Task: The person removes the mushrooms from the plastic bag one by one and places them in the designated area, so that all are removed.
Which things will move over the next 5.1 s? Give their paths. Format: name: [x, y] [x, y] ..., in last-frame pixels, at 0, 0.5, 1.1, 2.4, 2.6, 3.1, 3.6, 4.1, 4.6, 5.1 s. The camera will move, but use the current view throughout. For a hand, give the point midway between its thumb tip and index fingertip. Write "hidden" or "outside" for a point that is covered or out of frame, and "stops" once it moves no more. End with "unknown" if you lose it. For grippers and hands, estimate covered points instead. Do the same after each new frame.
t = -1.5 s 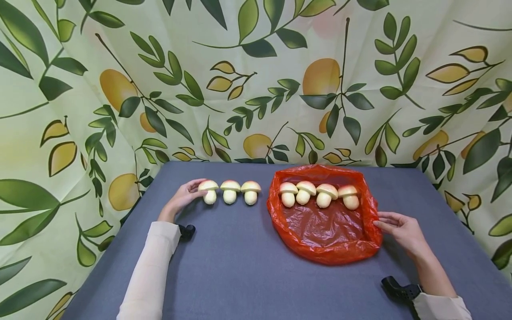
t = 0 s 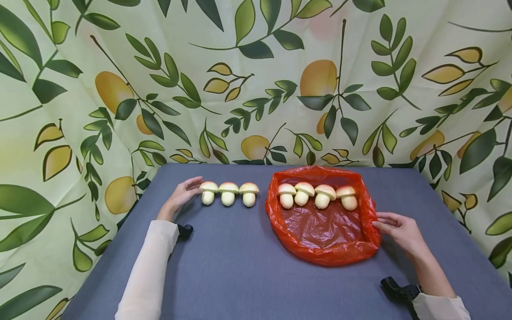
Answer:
red-capped white mushroom: [286, 195] [286, 195] [286, 195] [286, 195] [286, 195] [286, 195] [286, 195] [290, 194] [292, 202] [298, 216]
left hand: [203, 184] [200, 182] [210, 182] [257, 189] [263, 191] [279, 196] [292, 195] [300, 193] [299, 201] [303, 211]

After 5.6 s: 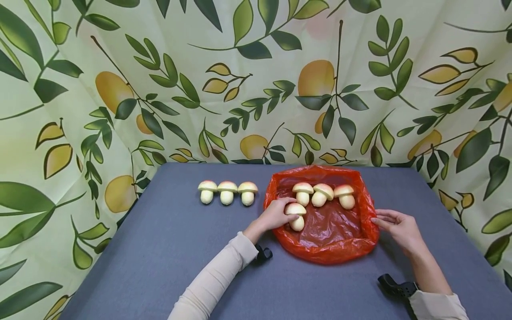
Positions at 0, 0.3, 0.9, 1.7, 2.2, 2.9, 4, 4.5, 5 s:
red-capped white mushroom: [296, 216] [298, 214] [289, 211] [261, 219] [251, 222] [245, 218] [245, 213] stops
left hand: [302, 210] [302, 207] [291, 205] [263, 213] [253, 217] [247, 213] [240, 206] [250, 204] [266, 206]

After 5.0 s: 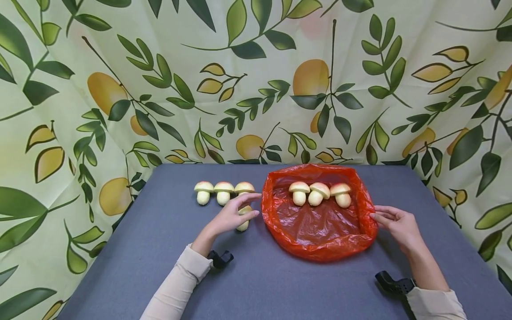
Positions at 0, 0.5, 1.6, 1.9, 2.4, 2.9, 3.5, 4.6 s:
red-capped white mushroom: [299, 193] [299, 193] [299, 193] [301, 193] [299, 197] [298, 206] [300, 207] [299, 201]
left hand: [262, 206] [279, 206] [302, 198] [308, 196] [306, 197] [303, 200] [304, 200] [302, 194]

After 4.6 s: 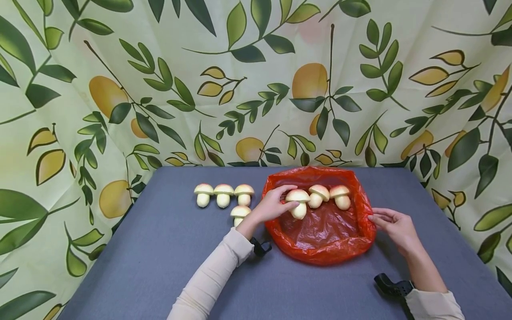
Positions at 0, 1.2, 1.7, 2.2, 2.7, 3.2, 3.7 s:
red-capped white mushroom: [298, 203] [276, 204] [265, 204] [255, 209] [241, 213] [227, 216] [220, 217]
left hand: [301, 196] [277, 198] [266, 198] [255, 203] [241, 209] [227, 211] [219, 211]

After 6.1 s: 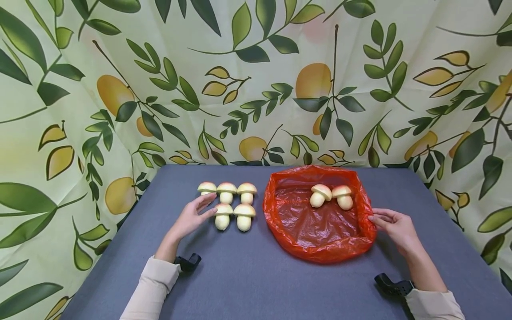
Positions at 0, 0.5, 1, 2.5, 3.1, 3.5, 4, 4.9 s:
left hand: [218, 203] [233, 207] [247, 207] [302, 205] [313, 198] [322, 196] [330, 196] [328, 197]

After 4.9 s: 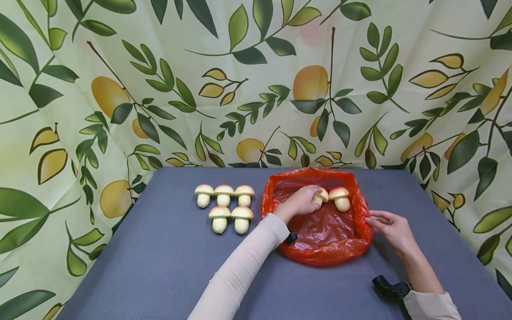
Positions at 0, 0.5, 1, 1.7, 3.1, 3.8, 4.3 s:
red-capped white mushroom: [320, 197] [318, 205] [318, 204] [319, 208] [327, 201] [325, 199] [321, 197]

